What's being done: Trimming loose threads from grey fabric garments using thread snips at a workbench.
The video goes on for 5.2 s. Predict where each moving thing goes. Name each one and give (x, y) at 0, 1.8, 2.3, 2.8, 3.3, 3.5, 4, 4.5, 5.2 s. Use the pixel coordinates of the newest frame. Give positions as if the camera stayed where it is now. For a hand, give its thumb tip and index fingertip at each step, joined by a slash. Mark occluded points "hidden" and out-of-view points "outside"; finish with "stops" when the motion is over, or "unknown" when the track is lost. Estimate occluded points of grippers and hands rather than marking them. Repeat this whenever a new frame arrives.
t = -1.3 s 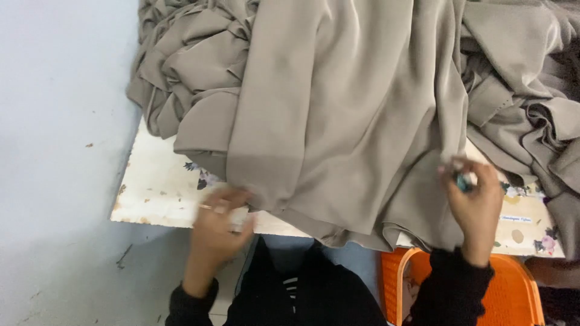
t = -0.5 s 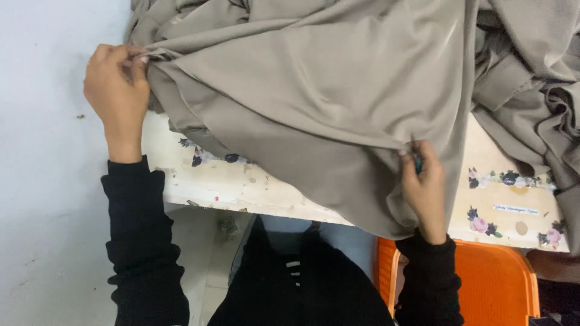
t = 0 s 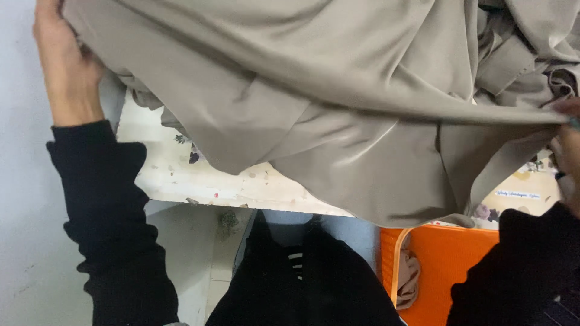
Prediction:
grey fabric garment: (335, 91) (374, 98) (384, 95) (343, 100) (354, 108) (352, 111) (376, 100) (387, 94) (417, 105)
teal thread snips: (574, 123) (458, 136) (511, 176) (551, 206) (465, 203) (482, 204) (353, 158) (492, 190) (380, 184)
left hand: outside (306, 131)/(299, 114) (208, 113)/(220, 97) (125, 91)/(123, 88) (292, 152)/(302, 141) (302, 146)/(302, 128) (290, 144)/(295, 133) (246, 110)/(254, 121) (332, 165)/(335, 165)
right hand: (553, 122)/(557, 109) (411, 136)/(422, 129) unknown

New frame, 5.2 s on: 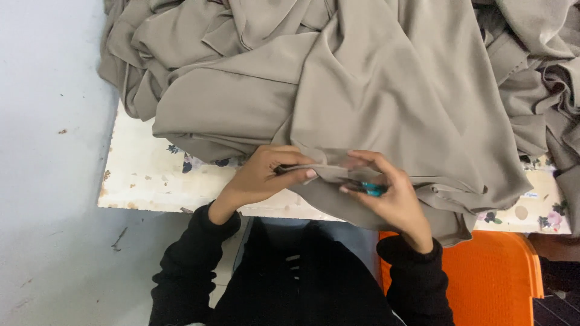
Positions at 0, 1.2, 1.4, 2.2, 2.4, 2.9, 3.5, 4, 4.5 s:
teal thread snips: (367, 188) (395, 204) (382, 213) (379, 195) (375, 196) (394, 201) (371, 203) (365, 203) (369, 206)
left hand: (315, 172)/(319, 172) (330, 169)/(326, 158) (339, 178)/(342, 160) (329, 181)/(340, 149) (332, 184)/(345, 165) (332, 182)/(325, 190) (337, 194)/(344, 151) (336, 198)/(343, 150) (335, 198)/(342, 146)
right hand: (347, 195)/(348, 154) (380, 193)/(388, 181) (357, 186)/(363, 178) (377, 191)/(382, 181) (376, 191)/(380, 183) (377, 194)/(385, 184) (368, 202)/(372, 186) (367, 204)/(374, 194) (371, 207)/(376, 192)

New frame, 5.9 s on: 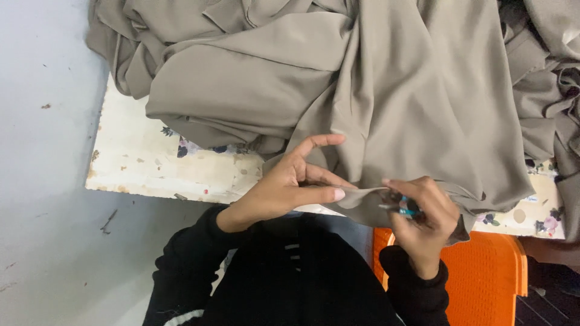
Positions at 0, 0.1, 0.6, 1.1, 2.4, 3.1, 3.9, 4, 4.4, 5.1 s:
teal thread snips: (403, 207) (399, 200) (374, 207) (368, 209) (384, 206) (368, 204) (404, 208) (423, 204) (441, 191) (429, 177)
left hand: (342, 195)/(346, 145) (343, 195)/(347, 143) (346, 206)/(354, 151) (343, 209)/(349, 141) (342, 193)/(343, 133) (333, 200)/(358, 191) (333, 199)/(353, 144) (325, 187)/(345, 142) (315, 171)/(327, 131) (329, 160)/(306, 164)
right hand: (381, 193)/(390, 183) (374, 200)/(394, 182) (380, 209)/(385, 197) (370, 212)/(377, 196) (375, 205)/(386, 192) (372, 207)/(377, 197) (385, 202)/(384, 205) (396, 196)/(402, 199) (416, 172)/(420, 176) (408, 157)/(414, 158)

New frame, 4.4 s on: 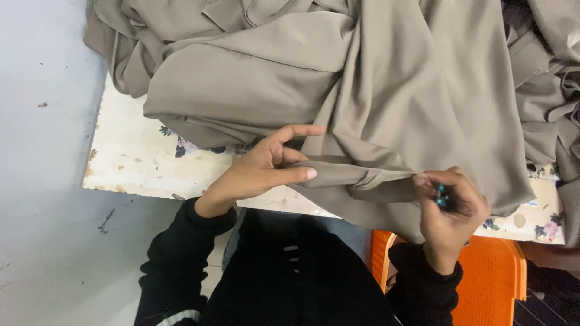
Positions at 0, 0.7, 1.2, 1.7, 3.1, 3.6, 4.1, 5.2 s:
grey fabric garment: (417, 118) (420, 111) (429, 108) (428, 109) (424, 117) (442, 130) (393, 106) (385, 109)
teal thread snips: (441, 195) (430, 180) (352, 181) (353, 179) (384, 193) hidden hidden (516, 184)
left hand: (314, 173)/(327, 133) (328, 162)/(305, 166) (344, 165)/(322, 162) (344, 168)/(328, 164) (335, 168)/(312, 174) (281, 105)/(293, 91) (26, 85)/(13, 55) (317, 185)/(314, 180)
right hand: (417, 174)/(420, 179) (409, 159)/(415, 161) (356, 188)/(364, 177) (363, 185)/(364, 178) (372, 191)/(385, 180) (530, 235)/(544, 238) (527, 183)/(522, 181) (480, 159)/(474, 172)

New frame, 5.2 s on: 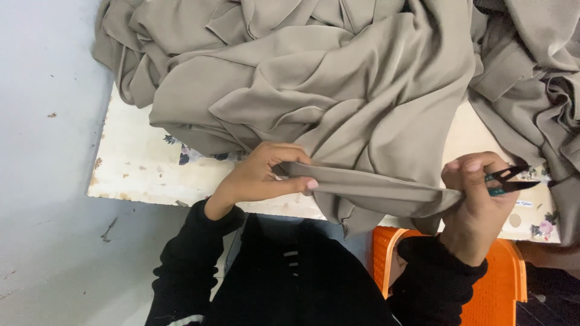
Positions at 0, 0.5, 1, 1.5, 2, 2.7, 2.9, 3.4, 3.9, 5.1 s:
teal thread snips: (506, 181) (442, 172) (375, 196) (384, 196) (373, 197) (389, 202) (407, 207) (374, 208) (370, 207) (406, 221)
left hand: (318, 186)/(314, 181) (329, 171)/(344, 168) (340, 179)/(359, 179) (339, 172)/(360, 182) (337, 163)/(362, 179) (341, 167)/(364, 188) (336, 184)/(347, 187) (341, 183)/(358, 195) (339, 191)/(357, 198) (339, 210)/(345, 206)
right hand: (472, 158)/(466, 171) (417, 161)/(439, 156) (372, 193)/(382, 188) (383, 196)/(391, 192) (369, 197)/(380, 191) (366, 194)/(378, 184) (392, 194)/(390, 194) (366, 205)/(378, 196) (370, 206)/(378, 198) (391, 210)/(389, 208)

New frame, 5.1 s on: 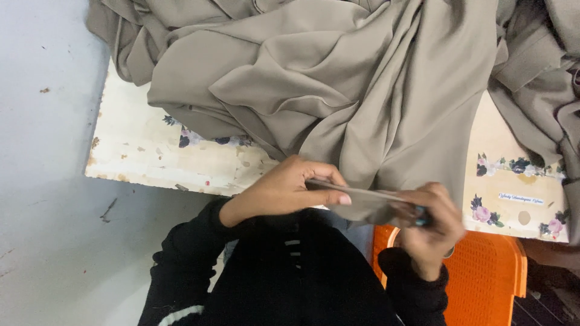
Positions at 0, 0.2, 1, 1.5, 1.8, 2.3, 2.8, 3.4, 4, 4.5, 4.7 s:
grey fabric garment: (390, 104) (393, 106) (326, 108) (346, 109) (352, 112) stops
teal thread snips: (415, 216) (465, 222) (390, 192) (402, 195) (396, 195) (367, 190) (359, 186) (401, 204) (365, 195) (357, 192) (365, 199)
left hand: (346, 202)/(351, 198) (336, 188)/(332, 181) (30, 123)/(4, 119) (346, 194)/(339, 162) (345, 190)/(323, 176) (351, 198)/(327, 180) (357, 200)/(331, 181) (332, 202)/(317, 188) (343, 210)/(320, 191) (347, 212)/(325, 191) (345, 215)/(324, 194)
right hand: (399, 203)/(398, 201) (448, 200)/(450, 206) (356, 181)/(357, 175) (370, 179)/(373, 174) (370, 182)/(378, 175) (360, 191)/(372, 179) (365, 189)/(369, 182) (383, 189)/(382, 192) (362, 196)/(371, 187) (364, 193)/(366, 189) (364, 199)/(373, 188)

